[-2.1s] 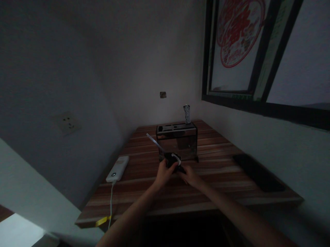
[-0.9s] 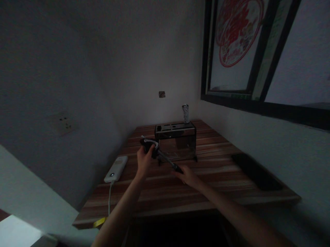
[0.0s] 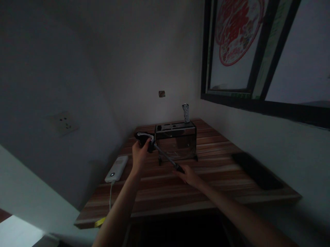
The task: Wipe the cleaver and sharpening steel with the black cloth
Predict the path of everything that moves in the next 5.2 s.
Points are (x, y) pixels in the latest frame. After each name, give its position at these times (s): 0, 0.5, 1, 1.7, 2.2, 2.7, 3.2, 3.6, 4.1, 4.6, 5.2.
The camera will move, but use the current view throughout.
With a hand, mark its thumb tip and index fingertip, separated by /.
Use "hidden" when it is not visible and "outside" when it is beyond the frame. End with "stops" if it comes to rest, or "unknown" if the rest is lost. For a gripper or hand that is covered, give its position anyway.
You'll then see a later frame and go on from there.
black cloth with white edging: (146, 140) (172, 158) (172, 158) (157, 149) (141, 134) (158, 143) (173, 158) (172, 159) (163, 152) (140, 137) (158, 146)
left hand: (150, 139)/(149, 139) (177, 160)/(175, 157) (177, 160)/(175, 158) (160, 148)/(159, 148) (145, 134)/(144, 134) (162, 143)/(161, 142) (177, 161)/(175, 158) (176, 161)/(175, 160) (166, 152)/(165, 152) (145, 136)/(145, 137) (163, 146)/(162, 145)

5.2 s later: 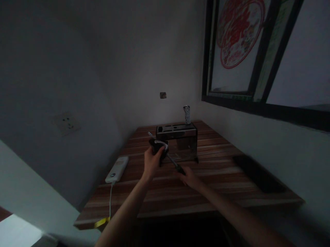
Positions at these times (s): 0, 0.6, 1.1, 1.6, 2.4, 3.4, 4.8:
black cloth with white edging: (159, 147) (174, 160) (173, 161) (157, 148) (149, 140) (173, 162) (143, 135)
sharpening steel with black handle: (170, 158) (165, 152) (164, 152) (168, 157) (167, 157) (164, 152) (166, 157)
left hand: (164, 147)/(163, 147) (177, 162)/(175, 160) (176, 161)/(175, 160) (161, 147)/(160, 147) (153, 140)/(154, 141) (177, 163)/(175, 161) (147, 135)/(147, 136)

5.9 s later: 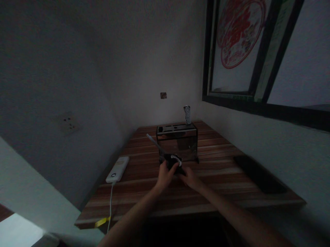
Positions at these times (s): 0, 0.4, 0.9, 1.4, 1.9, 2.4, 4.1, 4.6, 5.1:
black cloth with white edging: (173, 162) (172, 161) (157, 148) (142, 135) (159, 144) (173, 161) (174, 163) (180, 167) (180, 169)
sharpening steel with black handle: (163, 153) (163, 152) (168, 158) (167, 158) (169, 157) (165, 152) (197, 114) (185, 94) (178, 94)
left hand: (177, 164)/(175, 162) (176, 161)/(174, 161) (160, 148)/(159, 148) (145, 134)/(145, 137) (162, 145)/(162, 146) (176, 163)/(176, 160) (176, 161)/(175, 158) (172, 159)/(179, 159) (176, 166)/(178, 165)
right hand: (176, 174)/(174, 173) (175, 173)/(173, 173) (173, 174)/(174, 174) (173, 174)/(177, 177) (174, 173)/(176, 175) (177, 174)/(177, 175) (212, 120)/(213, 117) (201, 77)/(203, 76) (180, 74)/(184, 76)

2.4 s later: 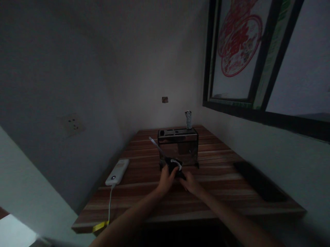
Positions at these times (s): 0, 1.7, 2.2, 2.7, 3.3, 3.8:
black cloth with white edging: (174, 165) (174, 167) (180, 172) (181, 174) (182, 176) (183, 177)
sharpening steel with black handle: (166, 156) (198, 119) (187, 100) (181, 100) (184, 103) (177, 105)
left hand: (177, 167)/(176, 165) (177, 165)/(175, 162) (172, 163)/(179, 163) (177, 170)/(179, 169) (178, 170)/(180, 171) (179, 171)/(180, 172)
right hand: (177, 178)/(177, 180) (213, 126)/(213, 123) (203, 85)/(204, 83) (183, 81)/(187, 83) (185, 85)/(188, 88) (176, 91)/(179, 94)

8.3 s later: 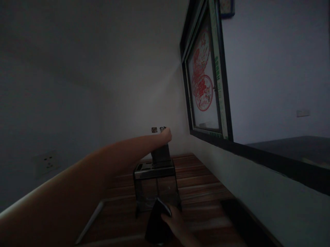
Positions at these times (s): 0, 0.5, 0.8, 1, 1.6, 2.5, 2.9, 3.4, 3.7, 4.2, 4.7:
black cloth with white edging: (158, 222) (158, 218) (160, 214) (162, 215) (169, 219) (192, 192) (185, 178) (159, 197) (152, 207) (152, 211) (154, 198)
steel cleaver: (161, 152) (160, 123) (160, 106) (145, 113) (150, 192) (164, 197) (162, 196) (163, 186) (162, 190) (162, 192) (162, 185)

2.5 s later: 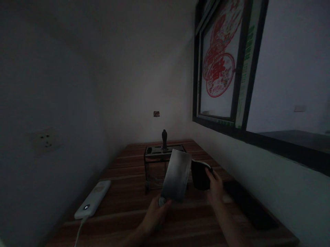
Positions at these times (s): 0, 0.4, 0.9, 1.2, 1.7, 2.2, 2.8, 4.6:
black cloth with white edging: (201, 175) (205, 164) (172, 179) (166, 187) (165, 191) (167, 180) (174, 152) (170, 175)
steel cleaver: (175, 179) (174, 178) (173, 169) (170, 172) (170, 174) (171, 168) (168, 181) (171, 163)
left hand: (171, 199)/(170, 203) (172, 198)/(171, 198) (168, 197)/(169, 194) (164, 202)/(164, 193) (163, 201)/(163, 193) (165, 197)/(166, 191) (167, 194)/(167, 197) (166, 198)/(165, 198)
right hand: (206, 169)/(206, 167) (205, 168)/(207, 157) (168, 192)/(157, 180) (160, 203)/(151, 191) (159, 209)/(150, 195) (161, 194)/(152, 182) (166, 161)/(160, 150) (164, 189)/(155, 176)

